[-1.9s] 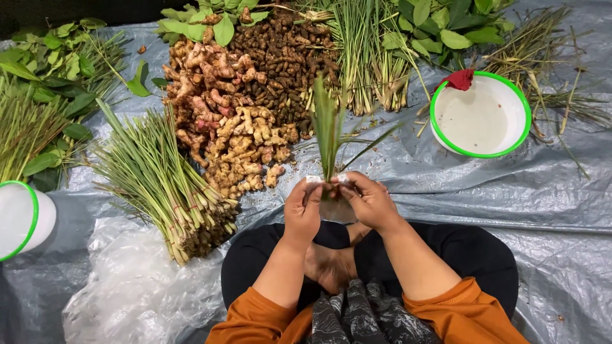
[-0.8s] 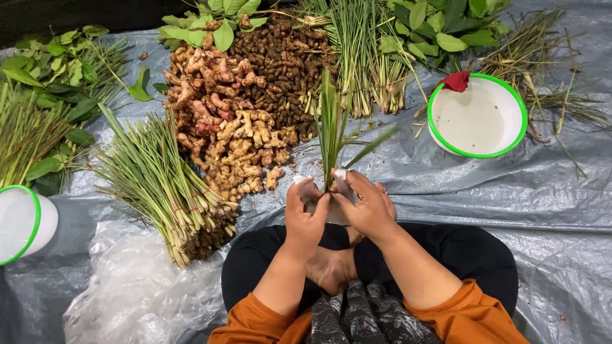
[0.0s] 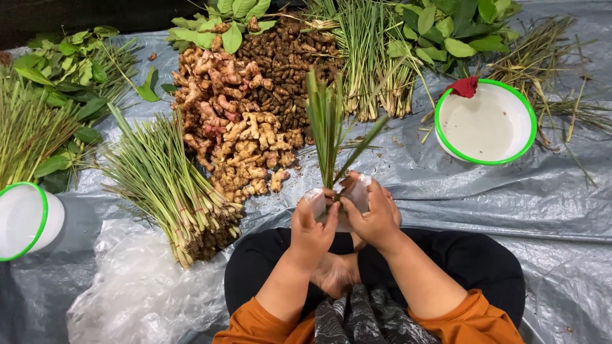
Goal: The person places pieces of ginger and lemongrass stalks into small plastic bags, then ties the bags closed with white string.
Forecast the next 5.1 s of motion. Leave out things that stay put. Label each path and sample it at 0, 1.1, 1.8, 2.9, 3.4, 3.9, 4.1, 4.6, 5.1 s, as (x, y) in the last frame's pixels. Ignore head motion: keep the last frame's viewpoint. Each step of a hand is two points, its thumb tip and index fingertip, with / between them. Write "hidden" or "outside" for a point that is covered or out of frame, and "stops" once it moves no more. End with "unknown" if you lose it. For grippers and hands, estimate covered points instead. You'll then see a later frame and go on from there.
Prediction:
clear plastic bag of lemongrass and ginger: (331, 191) (335, 196) (334, 199) (336, 207) (332, 200) (339, 210) (339, 209) (334, 207) (330, 205)
left hand: (340, 206)/(323, 191) (318, 203)/(327, 194) (311, 199)/(324, 201) (332, 212)/(339, 210) (327, 204)/(336, 211) (336, 233)/(350, 229) (334, 221)/(338, 220) (327, 217)/(325, 213) (316, 202)/(296, 214)
right hand: (347, 203)/(358, 175) (346, 204)/(341, 193) (345, 209)/(336, 213) (339, 221)/(341, 221) (339, 222)/(334, 217) (349, 209)/(348, 220) (346, 210)/(347, 219) (339, 211)/(340, 214) (351, 205)/(353, 215)

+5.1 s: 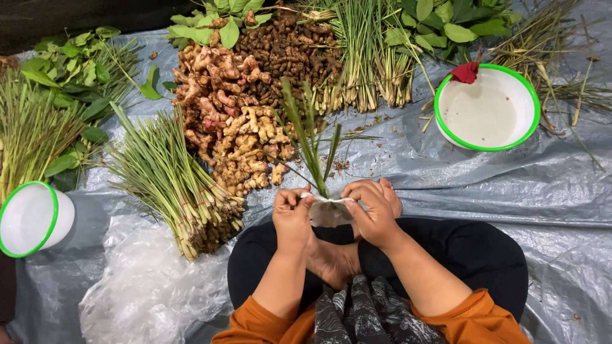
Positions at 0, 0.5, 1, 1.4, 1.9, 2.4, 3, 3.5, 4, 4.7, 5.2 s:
clear plastic bag of lemongrass and ginger: (326, 198) (333, 193) (339, 194) (336, 197) (337, 203) (349, 195) (473, 158) (501, 158) (504, 148) (495, 148) (482, 153)
left hand: (313, 195)/(293, 208) (309, 195)/(296, 187) (309, 184)/(309, 188) (305, 183)/(304, 187) (312, 186)/(310, 186) (358, 210)/(356, 212) (350, 237)/(345, 238) (347, 237)/(344, 233) stops
right hand: (347, 197)/(348, 208) (355, 189)/(355, 200) (350, 188)/(342, 199) (354, 190)/(354, 202) (352, 180)/(354, 197) (348, 210)/(354, 207) (468, 159)/(468, 167) (500, 156)/(498, 162) (505, 133)/(511, 137) (495, 148)/(527, 131) (486, 157)/(493, 156)

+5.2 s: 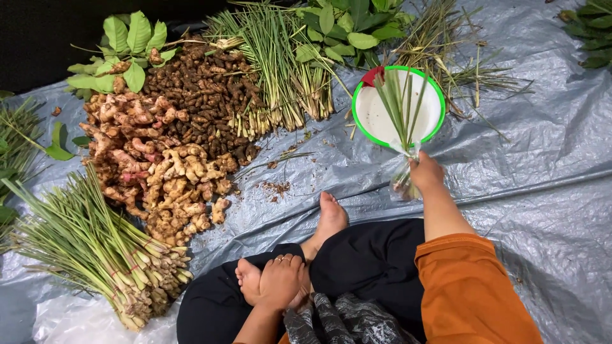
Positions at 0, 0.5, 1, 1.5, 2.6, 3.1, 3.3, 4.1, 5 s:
clear plastic bag of lemongrass and ginger: (408, 157) (392, 155) (335, 130) (324, 136) (299, 136) (297, 143) stops
left hand: (302, 265)/(297, 264) (302, 264)/(297, 262) (305, 265)/(297, 266) (306, 264)/(300, 263) (306, 262)/(299, 262) (304, 261)/(300, 259) (307, 264)/(303, 261) (229, 266)/(207, 263) (241, 257)/(241, 248)
right hand: (412, 160)/(417, 157) (393, 161)/(394, 157) (334, 134)/(341, 136) (323, 141)/(332, 141) (311, 137)/(317, 131) (304, 193)/(303, 181) (287, 225)/(295, 225) (271, 232)/(266, 223) (278, 241)/(273, 227)

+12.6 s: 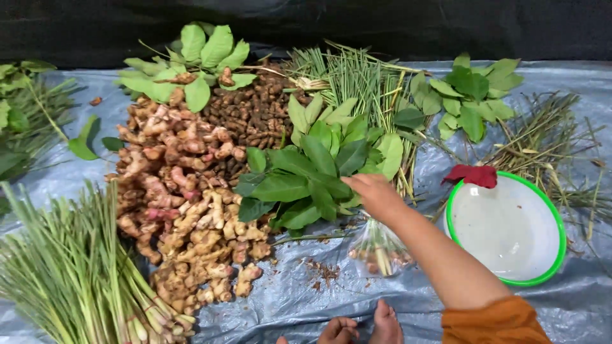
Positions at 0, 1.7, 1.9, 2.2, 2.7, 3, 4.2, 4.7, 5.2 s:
bunch of pale green leaves: (475, 94) (462, 74) (455, 76) (337, 150) (271, 197) stops
sprig of dark green leaves: (421, 100) (421, 100) (421, 100) (421, 100) (421, 100) (421, 100) (421, 100) (438, 90) (427, 105)
thin bare twig: hidden hidden hidden hidden (330, 337) (254, 299) hidden hidden hidden
right hand: (364, 194)/(344, 179) (464, 91)/(467, 83) (462, 90)/(465, 79) (361, 152)/(358, 142) (285, 283)/(276, 263) (398, 155)/(405, 141) (416, 122)/(443, 102) (440, 99)/(441, 100) (429, 109)/(430, 106)

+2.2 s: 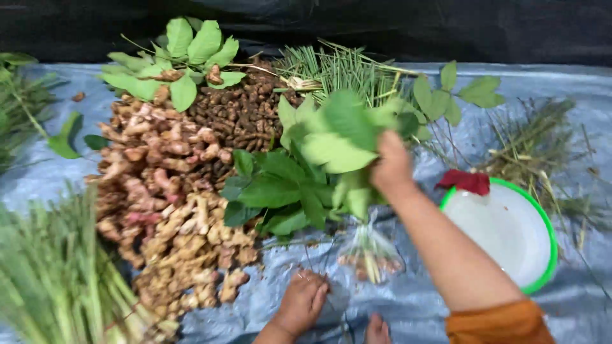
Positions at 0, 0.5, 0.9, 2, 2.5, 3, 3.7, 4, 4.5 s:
bunch of pale green leaves: (349, 143) (277, 190) stops
sprig of dark green leaves: (438, 98) (438, 98) (438, 98) (438, 98) (466, 78) (453, 97) (268, 168) stops
small sprig of light green leaves: hidden hidden hidden hidden hidden hidden (458, 110) (468, 109) (305, 198)
thin bare twig: hidden (331, 341) (256, 293) hidden hidden hidden hidden hidden (317, 320)
left hand: (322, 289)/(327, 291) (268, 304)/(290, 310) (279, 294)/(294, 294) unknown
right hand: (375, 147)/(373, 136) (287, 283)/(279, 261) (416, 150)/(425, 134) (438, 113)/(471, 92) (468, 88)/(468, 89) (456, 104)/(458, 100) (426, 142)/(432, 136) (437, 134)/(449, 117) (307, 261)/(293, 241)

